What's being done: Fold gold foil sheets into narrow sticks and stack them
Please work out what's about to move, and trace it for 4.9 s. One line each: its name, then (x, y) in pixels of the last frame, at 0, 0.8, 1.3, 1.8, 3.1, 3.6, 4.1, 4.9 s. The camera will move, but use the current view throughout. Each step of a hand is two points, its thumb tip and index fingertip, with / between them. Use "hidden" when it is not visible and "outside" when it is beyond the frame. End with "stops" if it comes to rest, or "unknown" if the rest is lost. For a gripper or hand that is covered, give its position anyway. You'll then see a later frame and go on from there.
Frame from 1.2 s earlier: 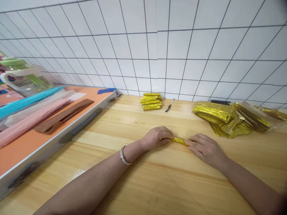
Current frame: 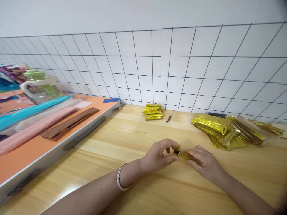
folded gold foil stick: (183, 155) (185, 163) (170, 150) (163, 150) (162, 152) (162, 155) (163, 157) (164, 164)
left hand: (179, 159)/(179, 149) (190, 176)/(191, 165) (172, 155)/(175, 149) (151, 150)/(155, 140) (150, 151)/(151, 148) (150, 156)/(148, 155) (153, 159)/(156, 150) (161, 168)/(165, 156)
right hand: (190, 160)/(185, 153) (183, 174)/(178, 169) (188, 158)/(184, 149) (186, 159)/(182, 150) (175, 153)/(175, 154) (175, 160)/(174, 158) (175, 161)/(172, 156) (173, 166)/(169, 162)

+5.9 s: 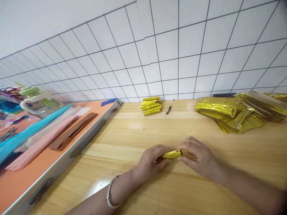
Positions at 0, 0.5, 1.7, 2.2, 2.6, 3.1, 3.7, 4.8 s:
folded gold foil stick: (171, 154) (171, 155) (165, 152) (166, 153) (151, 119) (143, 108) (143, 111) (150, 123)
left hand: (170, 160)/(172, 151) (169, 162)/(174, 151) (151, 156)/(157, 149) (152, 155)/(157, 149) (143, 126)/(142, 123) (143, 116)/(143, 113) (141, 119)/(142, 114) (150, 122)/(153, 114)
right hand: (181, 156)/(179, 152) (181, 157)/(178, 152) (181, 154)/(179, 151) (184, 147)/(181, 142) (184, 144)/(182, 141) (185, 146)/(181, 144) stops

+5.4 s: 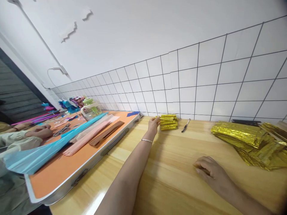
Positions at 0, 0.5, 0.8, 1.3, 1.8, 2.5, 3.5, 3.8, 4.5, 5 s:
folded gold foil stick: (160, 121) (160, 123) (166, 125) (168, 126) (169, 124) (168, 124) hidden hidden hidden hidden
gold foil sheet with tan back: hidden hidden hidden hidden hidden hidden hidden hidden (235, 133) (247, 134)
left hand: (161, 116)/(158, 119) (161, 122)/(158, 120) (165, 125)/(164, 122) (167, 130)/(167, 127) (167, 128)/(167, 123) (168, 128)/(166, 123) (161, 117)/(160, 117) (169, 116)/(168, 115) (178, 121)/(178, 121) (185, 128)/(185, 125)
right hand: (198, 169)/(196, 170) (198, 170)/(196, 171) (198, 170)/(195, 170) (197, 170)/(195, 171) (198, 170)/(195, 172) (198, 170)/(195, 172) (235, 142)/(232, 134) (244, 145)/(245, 134) (247, 147)/(251, 152) (281, 131)/(271, 129)

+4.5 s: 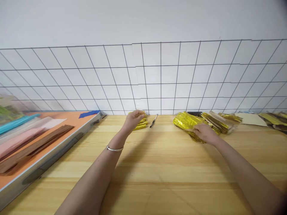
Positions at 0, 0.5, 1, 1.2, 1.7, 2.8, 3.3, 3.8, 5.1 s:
gold foil sheet with tan back: (188, 121) (194, 120) (197, 112) (195, 119) (207, 116) (167, 143) (162, 155) (160, 151) (162, 153)
left hand: (145, 115)/(145, 115) (152, 121)/(152, 119) (153, 124)/(153, 123) (155, 126)/(155, 125) (156, 130)/(158, 128) (159, 142)/(164, 129) (157, 160)/(159, 146) (150, 162)/(154, 155) (151, 154)/(147, 152)
right hand: (195, 130)/(197, 133) (209, 115)/(205, 115) (205, 122)/(203, 123) (197, 129)/(200, 130) (214, 115)/(214, 118) (179, 139)/(177, 134) (176, 167)/(167, 150) (172, 155)/(170, 157) (171, 151)/(174, 151)

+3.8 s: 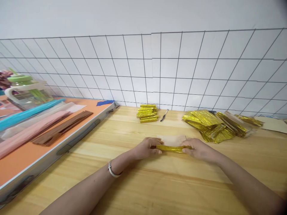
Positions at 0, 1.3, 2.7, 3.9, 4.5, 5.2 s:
left hand: (162, 154)/(165, 148) (162, 147)/(159, 144) (157, 136)/(158, 141) (155, 136)/(154, 137) (155, 137)/(156, 138) (164, 151)/(168, 148)
right hand: (184, 151)/(181, 152) (182, 146)/(185, 147) (184, 139)/(184, 131) (187, 138)/(184, 139) (184, 138)/(185, 143) (182, 144)/(185, 146)

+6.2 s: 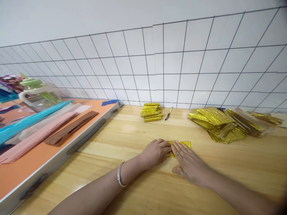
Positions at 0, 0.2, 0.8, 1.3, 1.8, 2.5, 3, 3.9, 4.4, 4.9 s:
left hand: (171, 155)/(173, 151) (170, 154)/(173, 149) (169, 163)/(174, 147) (169, 175)/(174, 150) (166, 164)/(170, 151) (172, 176)/(173, 155) (166, 150)/(162, 153) (163, 154)/(162, 139) (164, 153)/(164, 141) (163, 154)/(165, 137)

